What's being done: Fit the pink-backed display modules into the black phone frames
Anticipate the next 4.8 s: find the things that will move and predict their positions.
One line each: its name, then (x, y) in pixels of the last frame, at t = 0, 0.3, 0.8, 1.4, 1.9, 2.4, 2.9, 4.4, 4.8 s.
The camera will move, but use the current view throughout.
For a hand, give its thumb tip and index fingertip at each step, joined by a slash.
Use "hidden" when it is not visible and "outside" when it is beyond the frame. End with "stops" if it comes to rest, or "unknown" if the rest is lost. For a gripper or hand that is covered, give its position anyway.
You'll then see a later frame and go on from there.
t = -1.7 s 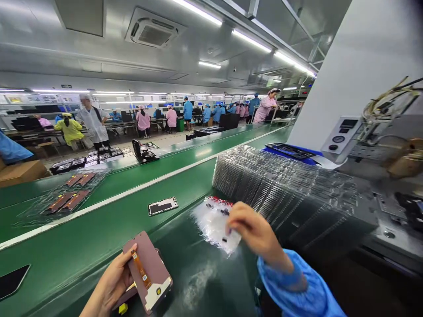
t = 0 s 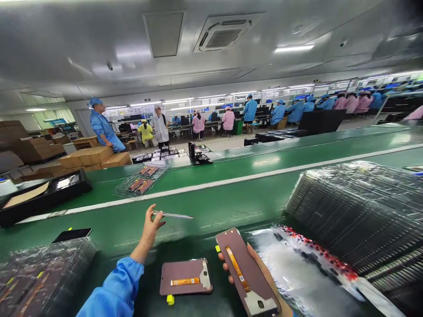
pink-backed display module: (246, 273) (233, 275) (193, 288) (191, 297) (188, 298) (188, 298) (190, 298) (192, 307) (193, 281)
black phone frame: (173, 215) (177, 262) outside (178, 297) (177, 298) (177, 299) (179, 301) (193, 311) (197, 284)
left hand: (163, 211)/(157, 204) (157, 262)/(158, 238) outside/(177, 265) outside/(186, 267) outside/(187, 269) outside/(188, 269) outside/(189, 271) (172, 270)/(184, 266) (185, 288)/(197, 279)
right hand: (244, 243)/(224, 251) (250, 268)/(229, 245) outside/(202, 284) outside/(194, 292) outside/(193, 295) outside/(193, 296) outside/(193, 302) (211, 296)/(196, 293) (213, 286)/(208, 298)

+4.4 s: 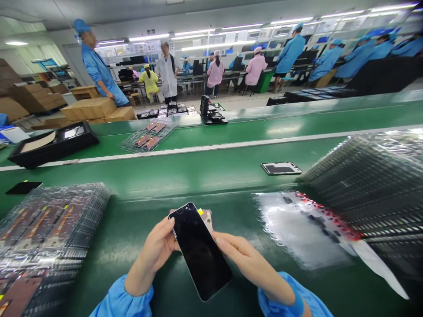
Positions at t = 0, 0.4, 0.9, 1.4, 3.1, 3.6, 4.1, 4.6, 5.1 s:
pink-backed display module: (200, 251) (202, 232) (189, 221) (197, 210) (107, 191) stops
black phone frame: (199, 252) (205, 232) (195, 221) (200, 211) hidden hidden hidden hidden hidden
pink-backed display module: (17, 298) (17, 298) (17, 298) (17, 298) hidden (108, 267) (200, 257) (209, 267) (204, 272)
left hand: (178, 218)/(190, 215) (190, 231)/(201, 226) (185, 229)/(195, 229) (197, 245)/(191, 260) unknown
right hand: (215, 240)/(200, 235) (217, 232)/(210, 239) (213, 244)/(203, 234) (218, 234)/(206, 229) unknown

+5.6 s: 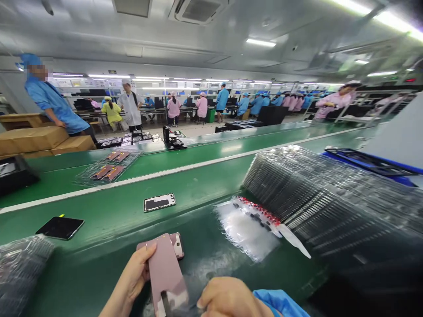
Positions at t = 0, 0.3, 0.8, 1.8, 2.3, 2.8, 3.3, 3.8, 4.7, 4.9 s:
pink-backed display module: (167, 275) (165, 266) (175, 262) (198, 239) (208, 244) (178, 259) (175, 278) stops
black phone frame: (160, 203) (160, 203) (160, 203) (121, 216) (144, 260) (157, 290) (147, 280) stops
clear protective film: (186, 306) (260, 243) (237, 228) hidden hidden hidden hidden hidden hidden hidden
left hand: (162, 245)/(162, 250) (155, 241)/(156, 243) (161, 238)/(165, 240) (116, 226)/(110, 216) (115, 261)/(121, 236) (141, 303)/(150, 247) (159, 307)/(158, 250) (160, 304)/(159, 248) (164, 308)/(161, 249) (163, 310)/(162, 248)
right hand: outside (266, 215)/(263, 216) (232, 219)/(232, 221) (202, 223)/(183, 244) (215, 242)/(199, 224) (187, 295)/(177, 252) (175, 315)/(167, 266) outside/(165, 269) (174, 316)/(164, 270) (174, 316)/(163, 270)

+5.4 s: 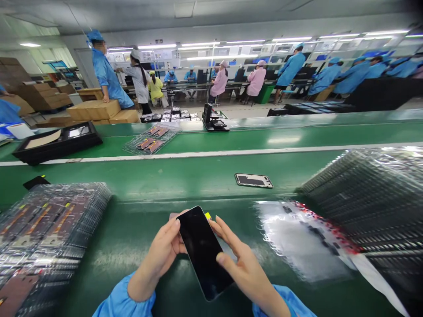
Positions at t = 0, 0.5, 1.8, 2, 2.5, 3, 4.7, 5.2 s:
pink-backed display module: (205, 252) (201, 233) (194, 215) (197, 221) (196, 216) (195, 213) (99, 189) (99, 189)
black phone frame: (204, 253) (202, 234) (193, 223) (197, 229) (191, 224) (189, 222) hidden hidden
pink-backed display module: (15, 293) (15, 293) (15, 293) (15, 293) (15, 293) (15, 293) outside (104, 290)
left hand: (181, 221)/(192, 213) (188, 230)/(200, 239) (194, 230)/(202, 221) (197, 236)/(203, 229) (203, 243)/(196, 224) (202, 240)/(193, 224) outside unknown
right hand: (215, 253)/(211, 220) (217, 238)/(207, 243) (216, 257)/(204, 238) (214, 255)/(210, 252) (230, 239)/(212, 251) (217, 246)/(214, 263) unknown

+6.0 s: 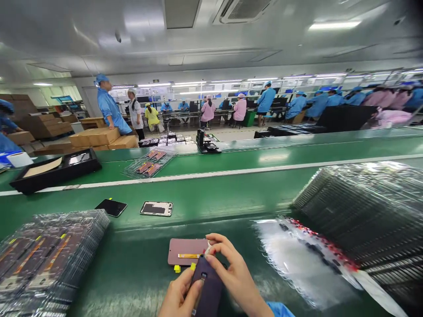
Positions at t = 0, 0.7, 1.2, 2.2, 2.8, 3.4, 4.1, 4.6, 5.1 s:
pink-backed display module: (207, 286) (208, 283) (200, 264) hidden hidden hidden (249, 251) (224, 250) (213, 262)
black phone frame: (157, 209) (157, 209) (157, 209) (157, 209) (134, 203) (178, 203) (173, 237) (207, 272) (198, 255)
left hand: (200, 279)/(206, 274) (194, 262)/(202, 278) (188, 232)/(187, 241) (199, 236)/(200, 222) (153, 204)/(151, 196) (167, 210)/(166, 198) (147, 237)/(148, 221) (179, 283)/(185, 241) (199, 296)/(197, 244)
right hand: (209, 256)/(209, 261) (203, 290)/(195, 287) (341, 290)/(333, 295) unknown

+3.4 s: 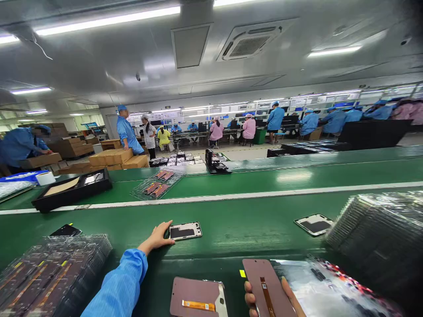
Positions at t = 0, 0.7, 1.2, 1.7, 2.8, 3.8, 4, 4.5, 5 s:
pink-backed display module: hidden (269, 310) outside outside outside outside outside outside outside
black phone frame: (185, 231) (175, 281) outside (197, 315) (195, 316) (202, 315) (195, 314) outside (197, 309)
left hand: (174, 238)/(173, 223) (148, 274)/(151, 252) outside/(191, 284) outside/(204, 292) outside/(206, 295) outside/(207, 296) outside/(208, 296) (182, 283)/(200, 281) (183, 284)/(204, 291)

